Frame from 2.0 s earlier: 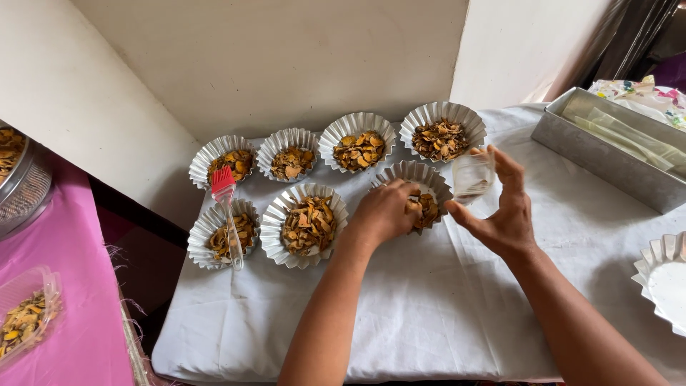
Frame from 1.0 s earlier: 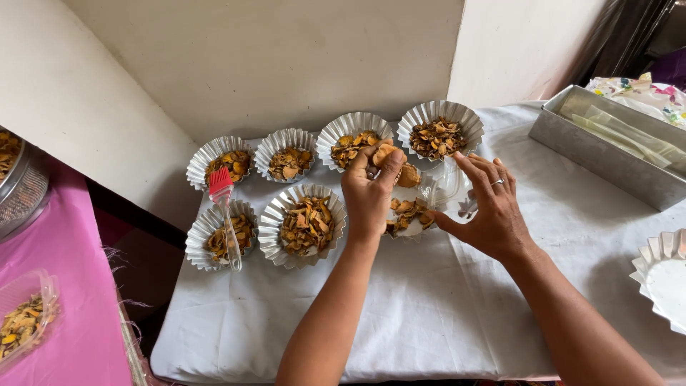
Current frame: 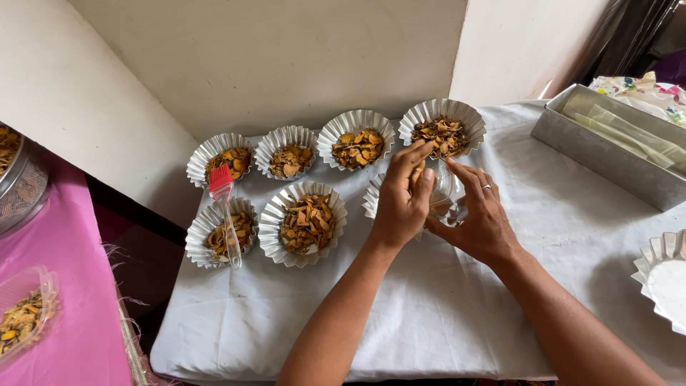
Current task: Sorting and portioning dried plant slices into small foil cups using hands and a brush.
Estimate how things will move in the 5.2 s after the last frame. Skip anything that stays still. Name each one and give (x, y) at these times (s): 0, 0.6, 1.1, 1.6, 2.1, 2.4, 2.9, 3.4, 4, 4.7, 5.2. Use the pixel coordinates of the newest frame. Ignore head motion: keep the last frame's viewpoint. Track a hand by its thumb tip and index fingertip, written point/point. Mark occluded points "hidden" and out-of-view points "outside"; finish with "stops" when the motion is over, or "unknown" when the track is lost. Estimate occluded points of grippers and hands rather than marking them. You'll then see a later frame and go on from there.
small clear plastic jar: (446, 193) (453, 190) (457, 186) (450, 190) (446, 193) (448, 194) (465, 177) (460, 183) (458, 184) (445, 194) (445, 192)
handful of dried slices: hidden hidden hidden (416, 213) (398, 151) (422, 169) hidden hidden hidden hidden hidden
handful of dried slices: hidden hidden hidden hidden hidden hidden hidden hidden (409, 222) (395, 170) (421, 179)
left hand: (428, 169)/(432, 143) (429, 175)/(434, 183) (423, 221)/(420, 203) (404, 220)/(411, 216) (419, 163)/(411, 161) (442, 175)/(432, 164) (411, 159)/(411, 158) (401, 213)/(403, 203) (395, 228)/(396, 223) (396, 154)/(398, 151) (438, 175)/(435, 166)
right hand: (424, 219)/(449, 163) (429, 213)/(466, 154) (433, 208)/(469, 150) (427, 214)/(459, 152) (424, 219)/(449, 162) (425, 220)/(451, 162) (438, 200)/(477, 146) (438, 202)/(469, 152) (436, 203)/(467, 151) (425, 217)/(448, 163) (426, 218)/(451, 163)

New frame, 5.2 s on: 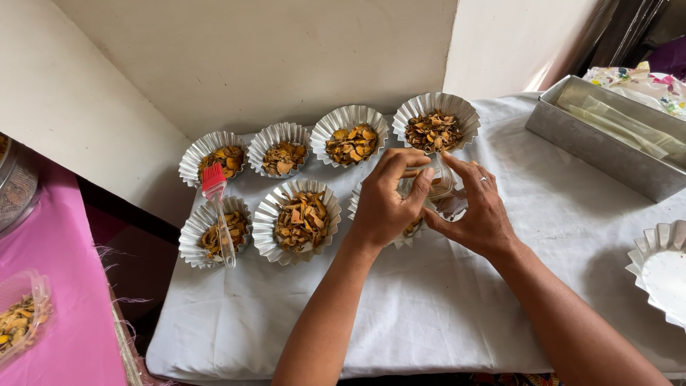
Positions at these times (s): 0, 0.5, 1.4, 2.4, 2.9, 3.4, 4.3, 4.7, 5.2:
small clear plastic jar: (439, 187) (440, 189) (440, 187) (433, 194) (434, 194) (451, 178) (446, 183) (444, 183) (438, 188)
handful of dried slices: hidden hidden hidden hidden hidden hidden (397, 211) (399, 209) (390, 156)
left hand: (432, 170)/(428, 161) (421, 170)/(415, 177) (431, 177)/(428, 181) (450, 204)/(435, 204) (448, 208)/(437, 195) (420, 215)/(408, 215) (389, 217)/(397, 206) (389, 218)/(395, 211) (408, 159)/(401, 162)
right hand: (421, 213)/(444, 157) (420, 215)/(442, 155) (420, 215)/(445, 150) (422, 223)/(430, 163) (420, 222)/(433, 160) (429, 200)/(461, 142) (425, 207)/(452, 147) (423, 209)/(448, 149) (420, 215)/(442, 152)

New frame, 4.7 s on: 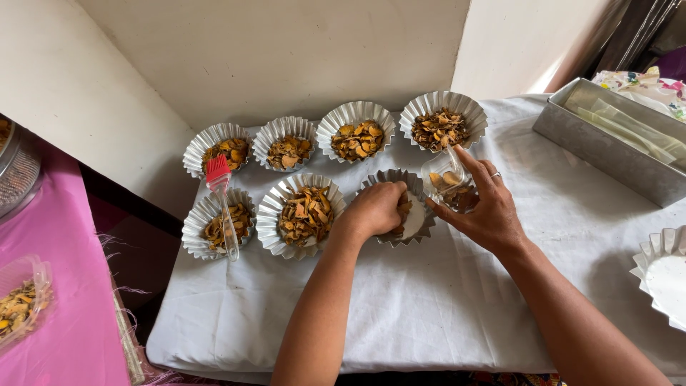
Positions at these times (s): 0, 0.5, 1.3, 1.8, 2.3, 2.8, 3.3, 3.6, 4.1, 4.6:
small clear plastic jar: (450, 181) (444, 186) (451, 184) (452, 183) (452, 184) (455, 185) (447, 188) (448, 185) (452, 183) (461, 172)
handful of dried slices: (403, 206) (398, 152) hidden hidden hidden hidden hidden hidden hidden hidden
left hand: (393, 215)/(399, 208) (416, 155)/(409, 158) (392, 223)/(395, 210) (400, 223)/(411, 210) (406, 209)/(408, 214) (391, 185)/(398, 184) (438, 171)/(441, 161) (435, 175)/(430, 168) (456, 199)/(446, 164) (414, 164)/(420, 164)
right hand: (428, 207)/(455, 147) (424, 213)/(449, 150) (428, 212)/(458, 148) (427, 211)/(458, 147) (428, 213)/(457, 149) (430, 212)/(459, 148) (428, 216)/(455, 157) (427, 213)/(458, 150) (432, 209)/(463, 150) (433, 198)/(475, 141)

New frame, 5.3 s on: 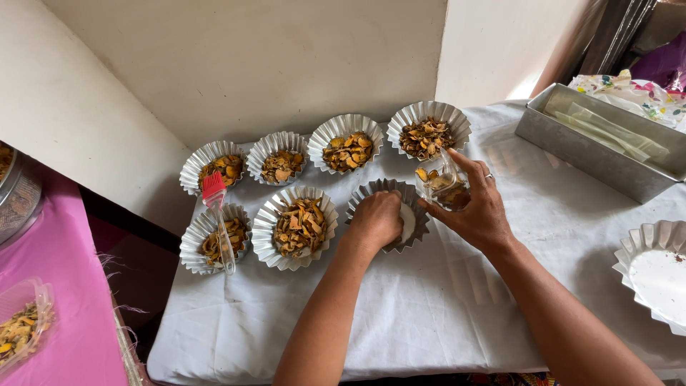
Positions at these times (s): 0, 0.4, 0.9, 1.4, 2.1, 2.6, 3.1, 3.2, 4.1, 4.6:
fluted metal cup: (389, 214) (389, 214) (389, 214) (389, 214) (389, 214) (387, 214) (403, 203) (402, 199) (391, 220) (391, 220)
left hand: (393, 217)/(395, 215) (394, 171)/(399, 159) (418, 176)/(415, 173) (424, 180)/(425, 179) (424, 182)/(425, 174) (409, 252)/(399, 232) (370, 225)/(394, 236) (372, 210)/(393, 220) (382, 229)/(385, 217) (379, 218)/(381, 221)
right hand: (421, 206)/(450, 149) (418, 213)/(442, 151) (419, 214)/(443, 153) (419, 215)/(440, 157) (416, 212)/(441, 153) (420, 206)/(447, 148) (427, 198)/(462, 145) stops

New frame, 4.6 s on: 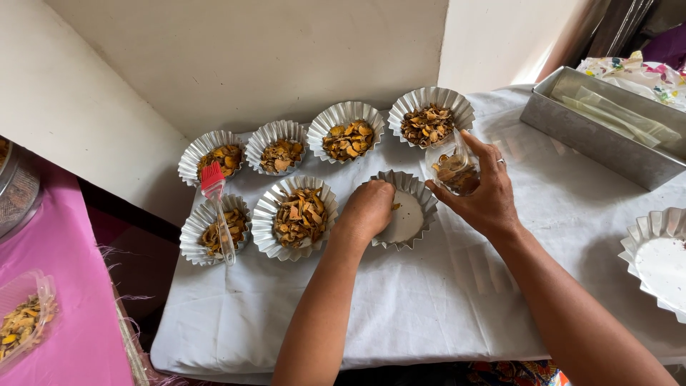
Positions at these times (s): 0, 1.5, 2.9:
small clear plastic jar: (452, 166) (442, 174) (446, 180)
left hand: (382, 208)/(384, 211) (378, 211)/(380, 213) (448, 193)/(442, 180)
right hand: (430, 187)/(465, 131) (423, 200)/(448, 141) (430, 197)/(450, 146)

